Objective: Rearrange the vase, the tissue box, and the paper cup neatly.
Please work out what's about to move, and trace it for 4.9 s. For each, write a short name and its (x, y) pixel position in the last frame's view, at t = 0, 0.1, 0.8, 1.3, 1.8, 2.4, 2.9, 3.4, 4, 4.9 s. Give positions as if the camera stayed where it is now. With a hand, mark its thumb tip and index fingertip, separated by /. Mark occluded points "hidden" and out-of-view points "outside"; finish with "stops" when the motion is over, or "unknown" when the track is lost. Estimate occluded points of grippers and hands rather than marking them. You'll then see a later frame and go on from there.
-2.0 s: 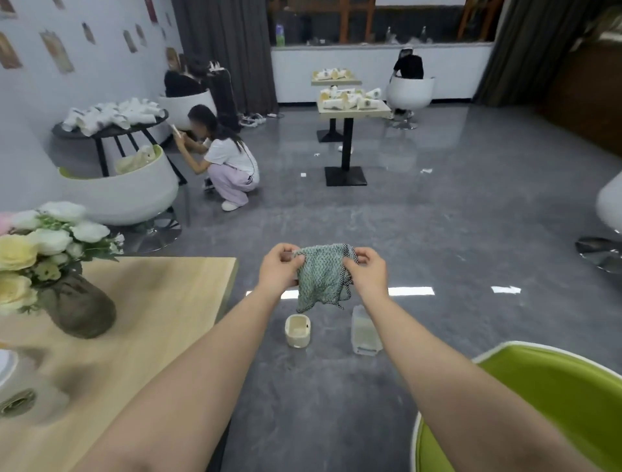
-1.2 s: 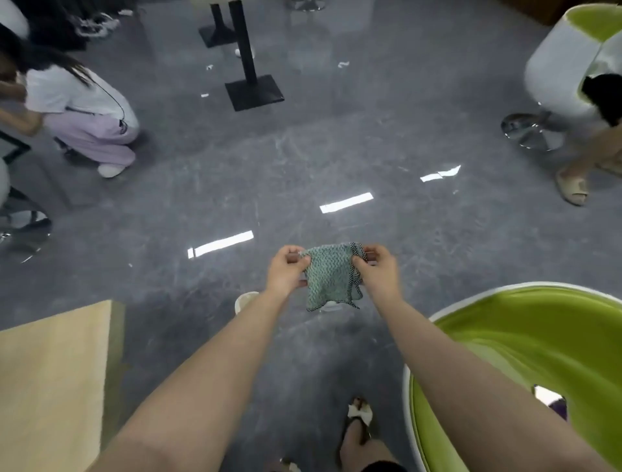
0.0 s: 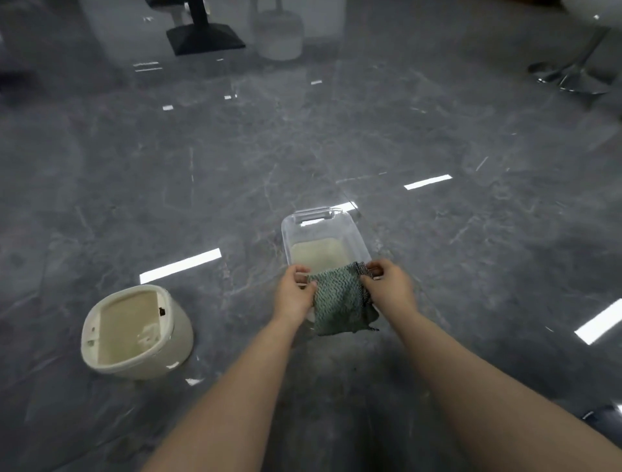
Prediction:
green patterned cloth: (341, 299) (338, 302) (334, 314) (334, 314) (332, 311) (332, 311) hidden hidden hidden hidden
left hand: (314, 284)/(310, 274) (308, 283)/(305, 275) (328, 300)/(324, 293) (326, 303)/(326, 288) (318, 290)/(311, 257) outside unknown
right hand: (363, 275)/(366, 267) (362, 278)/(363, 272) (349, 303)/(347, 284) (350, 302)/(348, 286) (340, 306)/(345, 275) (312, 10)/outside unknown

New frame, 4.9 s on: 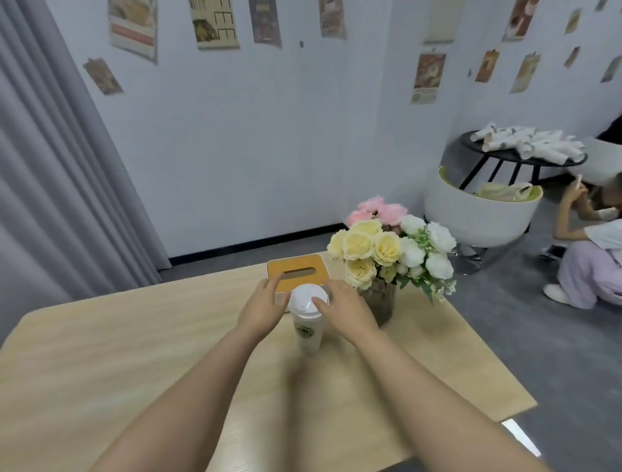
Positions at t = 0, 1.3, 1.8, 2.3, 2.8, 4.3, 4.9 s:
white lidded paper cup: (308, 319) (165, 303) (21, 292) (4, 294) (4, 298) (11, 302) (11, 302)
left hand: (288, 288)/(282, 269) (145, 289)/(147, 290) outside outside outside (233, 302)/(230, 289) (372, 323)/(351, 298)
right hand: (315, 296)/(322, 279) (178, 278)/(179, 272) (32, 270)/(39, 265) (8, 273)/(20, 269) (1, 275)/(17, 271) (252, 287)/(267, 280) (378, 305)/(400, 299)

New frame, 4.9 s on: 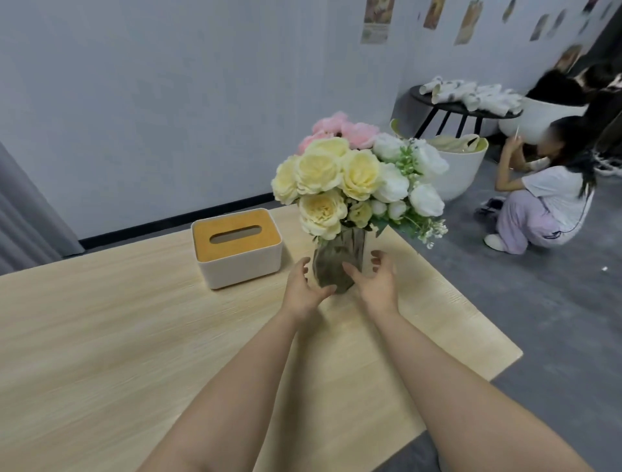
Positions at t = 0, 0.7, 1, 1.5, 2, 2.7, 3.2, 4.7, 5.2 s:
glass vase with flowers: (341, 238) (347, 237) (337, 200) (103, 163) outside outside outside stops
white tissue box with orange lid: (237, 246) (237, 246) (237, 246) (237, 246) (237, 246) (237, 246) (237, 246) (245, 250) (195, 251)
left hand: (339, 287)/(309, 258) (356, 282)/(327, 254) (352, 247)/(311, 219) (128, 232)/(97, 195) outside outside outside (206, 246)/(190, 237) (132, 258)/(133, 239)
right hand: (344, 263)/(371, 254) (343, 259)/(366, 236) (333, 224)/(359, 198) (80, 199)/(135, 172) outside outside outside (256, 228)/(271, 219) (207, 236)/(221, 220)

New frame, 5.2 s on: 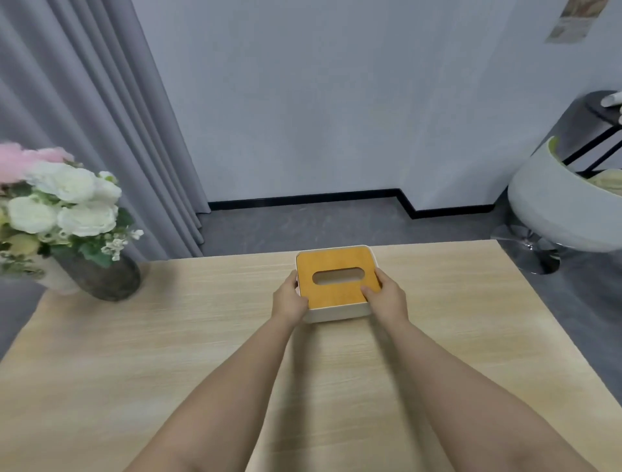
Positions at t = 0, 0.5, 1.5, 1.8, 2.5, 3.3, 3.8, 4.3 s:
white tissue box with orange lid: (337, 282) (181, 307) (82, 342) (73, 343) (57, 344) (39, 343) (31, 344) (11, 350)
left hand: (304, 297)/(302, 273) (96, 352)/(102, 310) outside outside outside/(1, 348) outside outside/(2, 344) (0, 367)/(4, 335)
right hand: (364, 286)/(375, 269) (183, 313)/(203, 287) (72, 346)/(98, 316) (59, 351)/(87, 316) (34, 369)/(88, 327) (37, 365)/(86, 322) (47, 363)/(83, 325) (53, 362)/(86, 318)

